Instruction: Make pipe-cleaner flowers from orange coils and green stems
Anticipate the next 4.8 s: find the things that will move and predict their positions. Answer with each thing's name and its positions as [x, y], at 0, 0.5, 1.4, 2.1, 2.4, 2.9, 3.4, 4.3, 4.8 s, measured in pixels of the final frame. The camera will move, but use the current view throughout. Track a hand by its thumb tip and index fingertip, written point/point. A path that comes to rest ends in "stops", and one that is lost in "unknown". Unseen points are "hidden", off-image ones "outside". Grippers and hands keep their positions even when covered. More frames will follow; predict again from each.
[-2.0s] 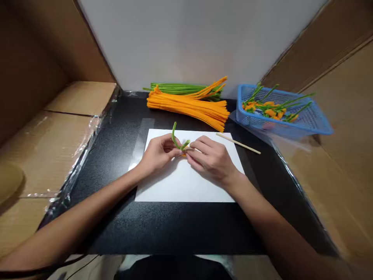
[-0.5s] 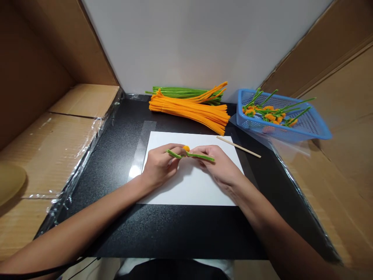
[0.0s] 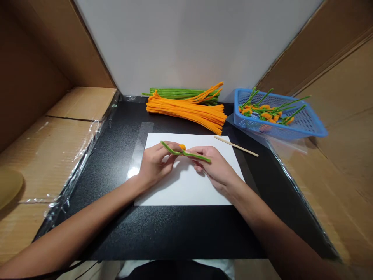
left hand: [177, 153]/[184, 153] [183, 152]/[185, 150] [181, 148]/[182, 144] [181, 151]/[183, 150] [182, 155]/[185, 154] [181, 149]/[179, 149] [179, 150]/[179, 151] [179, 151]/[180, 156] [184, 152]/[182, 150]
right hand: [183, 154]/[186, 159] [185, 153]/[184, 154] [188, 148]/[188, 148] [191, 151]/[190, 151] [188, 153]/[189, 154] [190, 151]/[187, 153] [188, 152]/[186, 156] [187, 147]/[183, 150] [190, 148]/[185, 149]

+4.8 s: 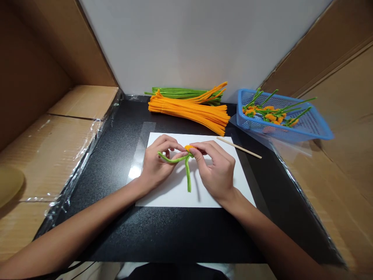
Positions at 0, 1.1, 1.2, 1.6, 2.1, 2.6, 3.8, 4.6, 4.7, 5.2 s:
orange pipe-cleaner flower with green stem: [188, 156] [187, 162] [185, 160] [186, 164] [185, 153] [186, 153] [184, 147] [187, 149] [188, 149] [185, 146]
left hand: [187, 153]/[185, 151] [184, 156]/[185, 158] [181, 151]/[183, 155] [184, 158]/[186, 161] [182, 151]/[182, 150] [188, 153]/[177, 147] [185, 149]/[181, 142] [190, 155]/[187, 148] [190, 154]/[187, 148] [184, 146]/[181, 140]
right hand: [193, 149]/[188, 150] [186, 150]/[181, 154] [185, 153]/[180, 157] [186, 158]/[185, 162] [186, 152]/[191, 146] [188, 153]/[189, 152] [179, 155]/[182, 153] [191, 152]/[184, 156] [191, 152]/[186, 155] [192, 150]/[189, 151]

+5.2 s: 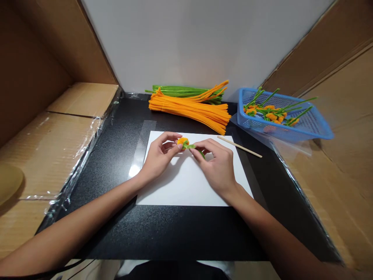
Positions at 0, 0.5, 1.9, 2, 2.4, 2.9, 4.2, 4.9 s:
orange pipe-cleaner flower with green stem: [186, 145] [187, 147] [184, 150] [185, 150] [186, 149] [186, 154] [189, 156] [193, 153]
left hand: [186, 145]/[182, 139] [189, 152]/[183, 145] [186, 146]/[185, 143] [186, 144]/[185, 141] [188, 145]/[185, 141] [189, 145]/[188, 146] [189, 158]/[190, 152] [191, 158]/[192, 152]
right hand: [193, 149]/[190, 150] [190, 150]/[187, 150] [192, 149]/[187, 151] [193, 149]/[188, 151] [193, 147]/[189, 146] [189, 154]/[184, 150] [194, 153]/[190, 158] [190, 152]/[193, 154]

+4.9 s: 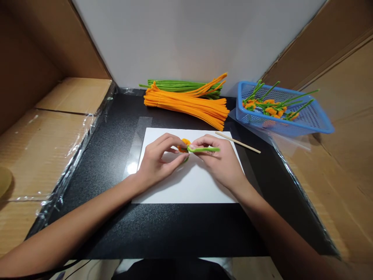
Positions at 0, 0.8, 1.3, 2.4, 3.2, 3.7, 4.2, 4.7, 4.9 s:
orange pipe-cleaner flower with green stem: [189, 149] [185, 147] [186, 152] [183, 143] [185, 149] [187, 146] [187, 143] stops
left hand: [187, 155]/[188, 149] [182, 150]/[183, 147] [181, 152]/[185, 151] [181, 144]/[184, 145] [186, 147]/[184, 148] [188, 152]/[185, 145] [187, 148]/[182, 144] [187, 153]/[181, 146] [185, 150]/[182, 145]
right hand: [187, 149]/[189, 151] [189, 148]/[189, 150] [185, 147]/[188, 151] [188, 151]/[182, 154] [183, 155]/[185, 148] [186, 150]/[189, 145] stops

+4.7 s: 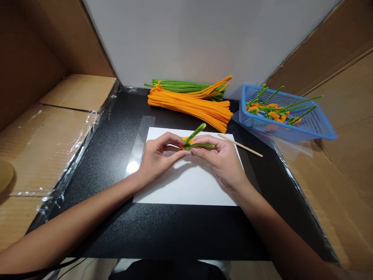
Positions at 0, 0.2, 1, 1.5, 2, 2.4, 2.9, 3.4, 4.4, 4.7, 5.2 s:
left hand: [191, 154]/[184, 146] [189, 151]/[186, 145] [189, 151]/[187, 149] [190, 157]/[187, 151] [190, 158]/[192, 155] [188, 155]/[188, 151] [187, 151]/[185, 147] [188, 152]/[186, 148] [184, 150]/[184, 152] [189, 146]/[186, 158] [188, 143]/[186, 151]

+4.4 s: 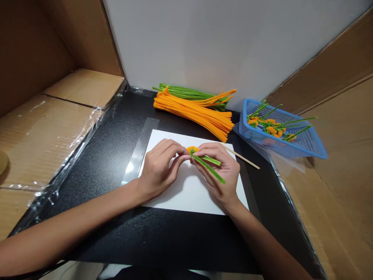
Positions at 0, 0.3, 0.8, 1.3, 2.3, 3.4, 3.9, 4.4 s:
left hand: [188, 156]/[188, 158] [193, 153]/[189, 164] [193, 149]/[189, 157] [188, 155]/[186, 158] [190, 152]/[190, 153] [189, 151]/[186, 150] stops
right hand: [193, 158]/[194, 156] [196, 156]/[192, 156] [196, 154]/[194, 152] [191, 156]/[191, 155] [195, 151]/[197, 149] [190, 156]/[186, 153] [191, 158]/[183, 154] [193, 157]/[187, 156]

